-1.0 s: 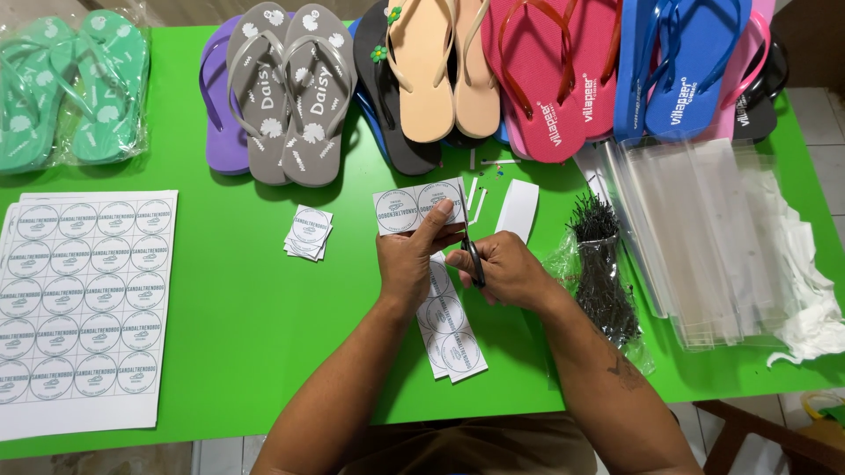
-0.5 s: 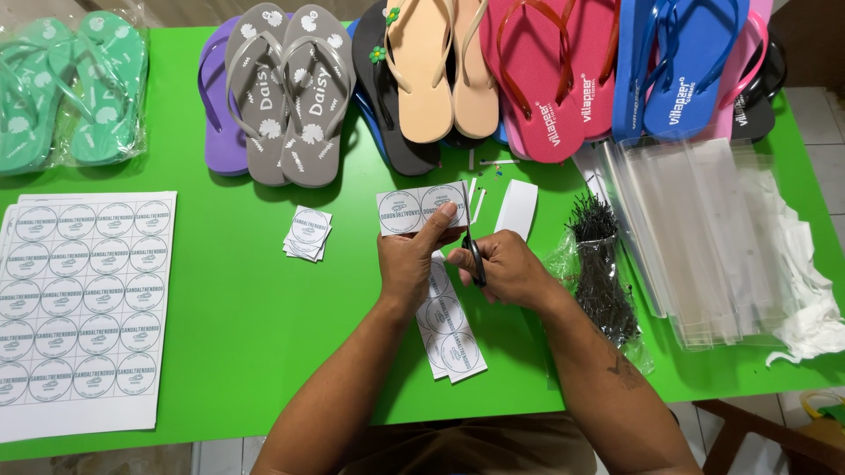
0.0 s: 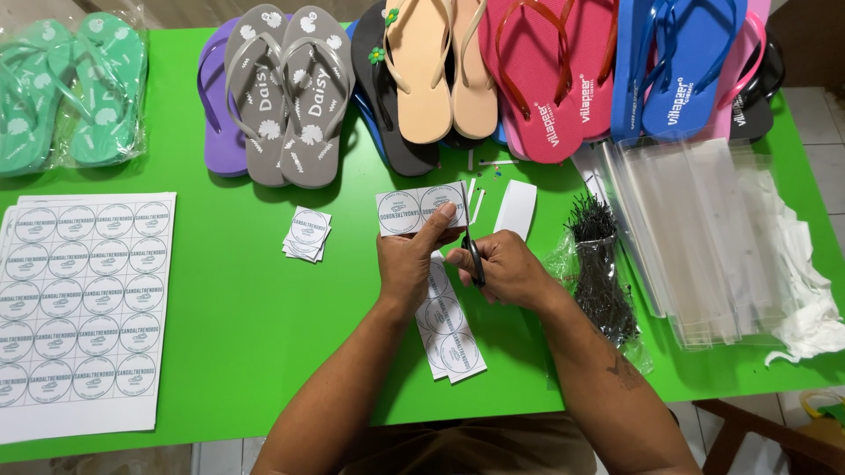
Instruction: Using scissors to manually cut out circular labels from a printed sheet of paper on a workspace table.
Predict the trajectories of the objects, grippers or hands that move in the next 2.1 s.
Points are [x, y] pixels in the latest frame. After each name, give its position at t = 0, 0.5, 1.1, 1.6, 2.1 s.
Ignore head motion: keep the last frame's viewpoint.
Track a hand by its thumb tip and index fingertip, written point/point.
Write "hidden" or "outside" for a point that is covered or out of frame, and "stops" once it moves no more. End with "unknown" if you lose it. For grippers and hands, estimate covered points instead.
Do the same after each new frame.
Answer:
black-handled scissors: [473, 252] [474, 250] [473, 247] [493, 219] [526, 209]
paper strip with two circular labels: [420, 207] [424, 209] [423, 209] [426, 208] [454, 205]
left hand: [457, 208]/[445, 203] [460, 208]/[449, 204] [459, 208]/[448, 203] [461, 212]/[447, 194] [472, 224]/[474, 207]
right hand: [446, 249]/[466, 286] [448, 248]/[464, 281] [447, 246]/[467, 282] [470, 207]/[471, 258] [483, 216]/[512, 194]

